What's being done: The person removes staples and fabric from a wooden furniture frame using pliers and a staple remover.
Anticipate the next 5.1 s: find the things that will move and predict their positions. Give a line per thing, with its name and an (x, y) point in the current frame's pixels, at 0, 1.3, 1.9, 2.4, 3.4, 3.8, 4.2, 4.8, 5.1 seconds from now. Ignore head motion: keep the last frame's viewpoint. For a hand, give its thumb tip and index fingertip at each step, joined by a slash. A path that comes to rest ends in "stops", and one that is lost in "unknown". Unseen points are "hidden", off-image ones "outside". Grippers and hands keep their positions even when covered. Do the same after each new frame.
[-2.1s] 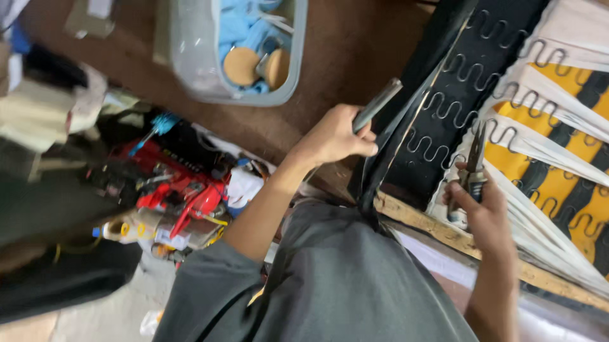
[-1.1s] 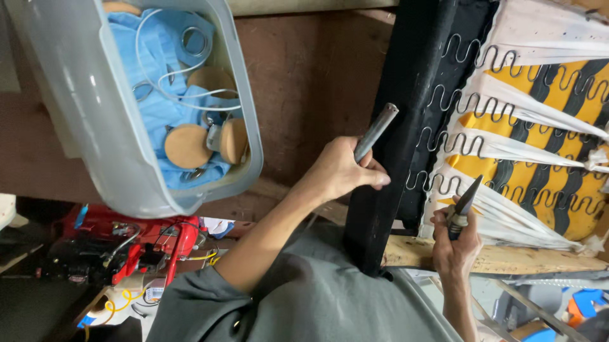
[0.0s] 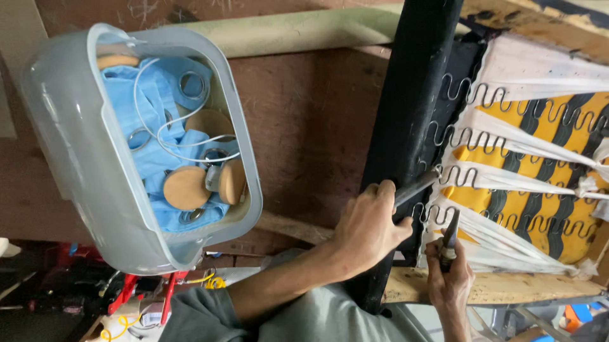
metal-handled staple remover: (404, 194) (402, 187) (494, 152) (480, 122) (568, 173) (547, 139) (557, 155) (253, 69) (441, 60)
blue-handled needle-nose pliers: (447, 247) (443, 227) (453, 211) (474, 202) outside outside outside outside (477, 173)
left hand: (412, 224)/(391, 205) (411, 216)/(391, 216) (539, 157)/(479, 185) (548, 79)/(489, 134) outside/(581, 169) (574, 151)/(551, 155) (595, 155)/(565, 156) (242, 21)/(254, 62) (454, 90)/(407, 103)
right hand: (432, 249)/(447, 232) (431, 241)/(445, 217) (445, 232)/(446, 205) (461, 225)/(459, 196) (576, 262)/outside outside outside outside (472, 201)/(470, 166)

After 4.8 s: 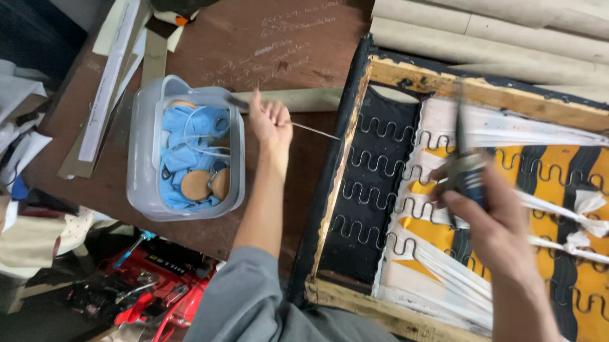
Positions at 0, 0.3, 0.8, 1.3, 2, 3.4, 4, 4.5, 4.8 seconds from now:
metal-handled staple remover: (262, 113) (326, 92) (331, 139) (331, 141) (332, 140) (332, 141) (329, 155) stops
blue-handled needle-nose pliers: (464, 163) (390, 175) (384, 176) (385, 175) (383, 175) (373, 183) (406, 205) (384, 190) (381, 190)
left hand: (258, 90)/(263, 110) (337, 106)/(318, 115) (348, 151)/(331, 159) (348, 151)/(331, 160) (348, 150)/(332, 159) (352, 155)/(335, 155) (348, 169)/(332, 165) (344, 163)/(330, 171) (344, 164)/(329, 174)
right hand: (445, 197)/(451, 163) (387, 196)/(388, 173) (387, 193)/(384, 166) (396, 188)/(385, 163) (396, 193)/(385, 166) (375, 197)/(363, 185) (406, 221)/(402, 207) (385, 211)/(380, 182) (383, 211)/(378, 183)

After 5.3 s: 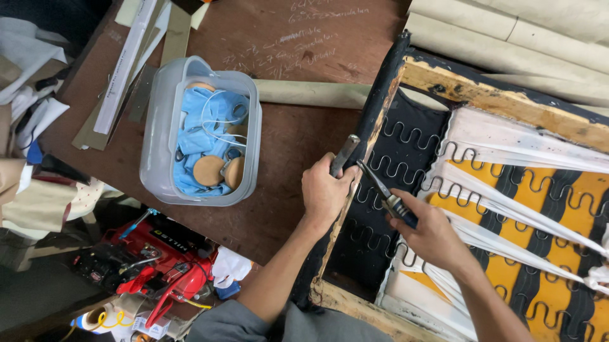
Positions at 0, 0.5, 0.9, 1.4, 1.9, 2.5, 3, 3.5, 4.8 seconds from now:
blue-handled needle-nose pliers: (391, 200) (383, 205) (382, 204) (387, 205) (387, 202) (390, 197) (390, 200) (383, 204) (377, 211)
left hand: (356, 167)/(339, 178) (358, 167)/(339, 177) (359, 167)/(341, 175) (357, 167)/(339, 177) (356, 164)/(346, 168) (355, 165)/(342, 177) (356, 165)/(342, 178) (353, 166)/(342, 172) (346, 171)/(341, 167)
right hand: (392, 223)/(389, 192) (384, 224)/(386, 193) (383, 225)/(386, 194) (389, 223)/(390, 193) (390, 221)/(390, 193) (397, 217)/(393, 186) (392, 218)/(389, 191) (383, 224)/(383, 198) (373, 225)/(379, 197)

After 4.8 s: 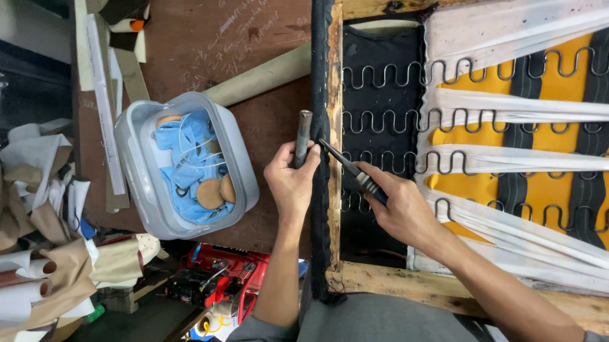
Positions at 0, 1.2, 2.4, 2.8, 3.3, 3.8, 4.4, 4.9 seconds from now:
metal-handled staple remover: (302, 145) (298, 145) (296, 148) (288, 149) (308, 155) (296, 142) (304, 158) (261, 187)
blue-handled needle-nose pliers: (361, 177) (415, 202) (364, 161) (391, 147) (422, 212) (389, 209) stops
left hand: (316, 146)/(311, 143) (316, 146)/(307, 146) (319, 145)/(305, 146) (320, 148)/(302, 149) (317, 148)/(304, 145) (308, 140)/(295, 142) (316, 155)/(300, 158) (294, 164)/(287, 188)
right hand: (362, 193)/(357, 161) (410, 223)/(418, 216) (362, 181)/(362, 163) (384, 167)/(385, 148) (413, 227)/(412, 220) (385, 228)/(389, 212) (385, 228)/(388, 209) (387, 228)/(393, 219)

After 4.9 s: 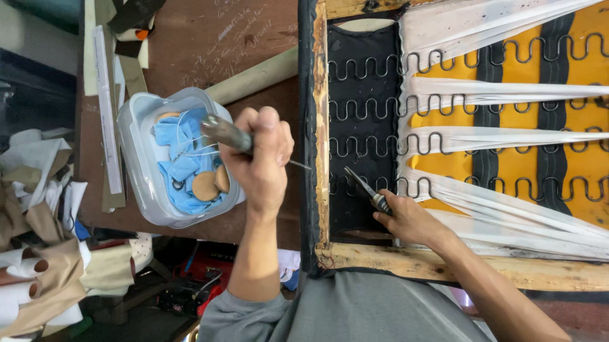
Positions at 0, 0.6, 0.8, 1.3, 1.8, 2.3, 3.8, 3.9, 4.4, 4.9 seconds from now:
metal-handled staple remover: (243, 141) (305, 152) (339, 141) (365, 156) (226, 158) (282, 146) (166, 169) (185, 158) (318, 142) (326, 136)
blue-handled needle-nose pliers: (376, 199) (378, 196) (395, 170) (423, 174) (559, 173) (445, 187) (475, 175) (460, 182) (445, 186) (388, 166)
left hand: (269, 118)/(267, 146) (335, 133)/(325, 160) (367, 135)/(344, 152) (389, 165)/(376, 160) (232, 136)/(233, 146) (316, 128)/(308, 149) (166, 159)/(174, 170) (207, 143)/(208, 151) (352, 131)/(329, 148) (356, 137)/(346, 139)
right hand: (375, 214)/(381, 206) (375, 213)/(377, 194) (390, 211)/(394, 154) (463, 212)/(477, 169) (494, 196)/(567, 129) (425, 213)/(455, 155) (450, 209)/(492, 153) (441, 206)/(476, 148) (436, 213)/(456, 156) (411, 197)/(384, 165)

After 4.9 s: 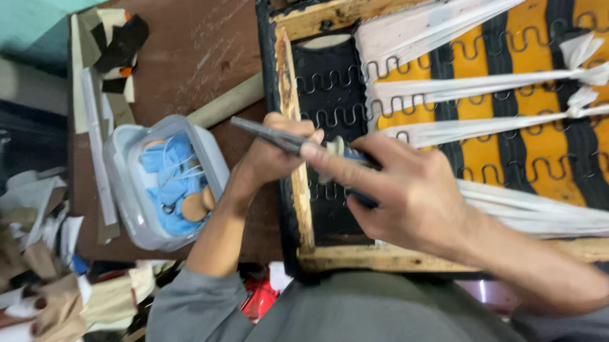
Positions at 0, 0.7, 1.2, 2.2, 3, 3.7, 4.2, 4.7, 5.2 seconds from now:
metal-handled staple remover: (290, 143) (204, 165) (246, 136) (191, 160) (266, 165) (244, 213) (181, 200) (303, 201) (217, 200)
blue-handled needle-nose pliers: (328, 160) (399, 153) (389, 176) (434, 152) (408, 177) (483, 194) (442, 197) (414, 212) (532, 246)
left hand: (318, 140)/(309, 143) (200, 146)/(210, 165) (279, 113)/(280, 125) (196, 151)/(202, 166) (303, 155)/(282, 179) (276, 183)/(262, 199) (183, 188)/(191, 204) (328, 193)/(323, 197) (265, 198)/(254, 209)
right hand: (359, 187)/(316, 158) (404, 180)/(400, 134) (396, 199)/(391, 151) (405, 171)/(428, 114) (401, 203)/(413, 149) (429, 215)/(463, 166) (411, 222)/(452, 156) (405, 228)/(426, 179) (455, 248)/(493, 218)

